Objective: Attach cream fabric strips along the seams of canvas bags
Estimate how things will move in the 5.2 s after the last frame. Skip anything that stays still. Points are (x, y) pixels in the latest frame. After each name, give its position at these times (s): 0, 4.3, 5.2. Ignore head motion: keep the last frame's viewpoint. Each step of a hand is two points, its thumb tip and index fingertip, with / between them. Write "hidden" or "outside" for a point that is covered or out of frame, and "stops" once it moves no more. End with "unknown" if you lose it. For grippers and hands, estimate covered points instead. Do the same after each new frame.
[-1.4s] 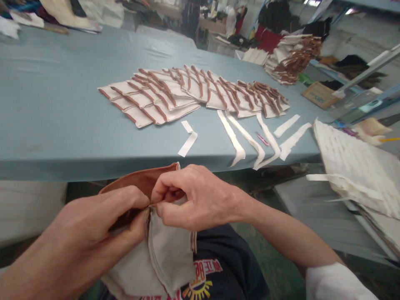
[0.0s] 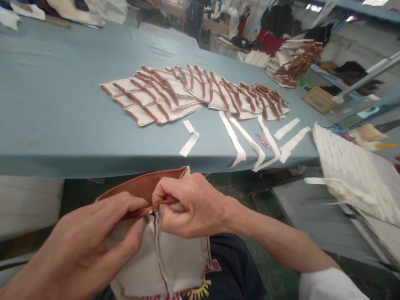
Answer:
cream canvas bag with brown lining: (157, 243) (151, 234) (172, 234)
right hand: (169, 214)/(163, 210) (161, 212)/(175, 193) (160, 216)/(175, 205)

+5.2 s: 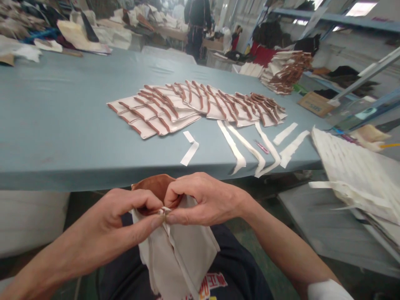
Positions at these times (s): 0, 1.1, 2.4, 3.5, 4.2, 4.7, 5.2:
cream canvas bag with brown lining: (174, 242) (169, 241) (167, 241) (160, 249) (162, 251) (174, 241) (173, 243)
left hand: (161, 215)/(156, 226) (152, 212)/(141, 233) (153, 210)/(142, 230) (147, 214)/(138, 229) (135, 215)/(134, 225) unknown
right hand: (162, 224)/(177, 214) (166, 215)/(170, 213) (150, 214)/(161, 203) (148, 223)/(159, 213) (150, 222)/(153, 215) (154, 210)/(158, 218) (158, 223)/(162, 221)

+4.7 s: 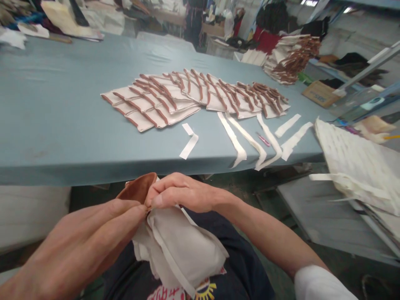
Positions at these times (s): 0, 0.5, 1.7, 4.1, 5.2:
cream canvas bag with brown lining: (172, 235) (171, 238) (173, 242) (181, 242) (151, 211)
right hand: (151, 205)/(154, 213) (154, 218)/(159, 215) (157, 232)/(166, 220) (148, 201)/(167, 204) (154, 214)/(172, 210)

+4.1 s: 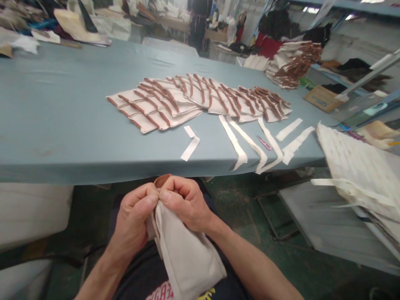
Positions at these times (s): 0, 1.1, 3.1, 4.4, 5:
cream canvas bag with brown lining: (180, 242) (151, 211) (146, 211) (142, 224) (144, 214)
right hand: (149, 200)/(167, 204) (154, 214)/(171, 211) (137, 247)/(167, 224) (146, 240)/(156, 226) (177, 191)/(184, 207)

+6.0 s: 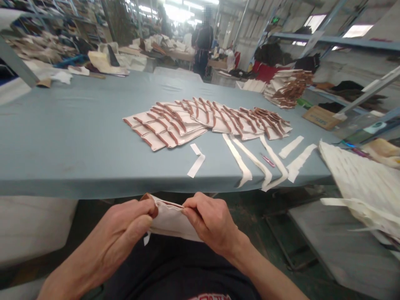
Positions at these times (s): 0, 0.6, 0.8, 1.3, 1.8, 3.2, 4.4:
cream canvas bag with brown lining: (169, 220) (171, 241) (176, 246) (174, 246) (163, 234) (166, 258) (178, 258)
left hand: (161, 218)/(148, 234) (158, 227)/(161, 239) (161, 230)/(163, 244) (174, 224)/(159, 246) (160, 213)/(160, 230) (153, 230)/(148, 254) (161, 232)/(156, 248)
right hand: (183, 206)/(184, 214) (161, 238)/(179, 223) (160, 246)/(174, 227) (160, 233)/(175, 231) (156, 223)/(171, 219) (149, 249)/(175, 240) (166, 237)/(177, 236)

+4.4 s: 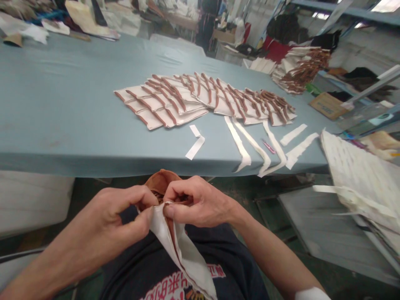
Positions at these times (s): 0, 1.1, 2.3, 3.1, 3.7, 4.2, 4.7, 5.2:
cream canvas bag with brown lining: (174, 235) (170, 232) (152, 203) (165, 215) hidden hidden hidden (175, 213)
short cream fabric strip: (198, 142) (198, 142) (198, 142) (198, 142) (198, 142) (195, 148) (202, 146) (192, 182)
left hand: (156, 210)/(151, 225) (164, 206)/(165, 223) (155, 190)/(160, 201) (155, 185)/(163, 192) unknown
right hand: (162, 215)/(173, 214) (144, 207)/(178, 206) (153, 203)/(167, 198) (163, 212)/(176, 205) (195, 151)/(197, 159) (190, 134)/(195, 134) (194, 129)/(197, 134) (191, 162)/(193, 174)

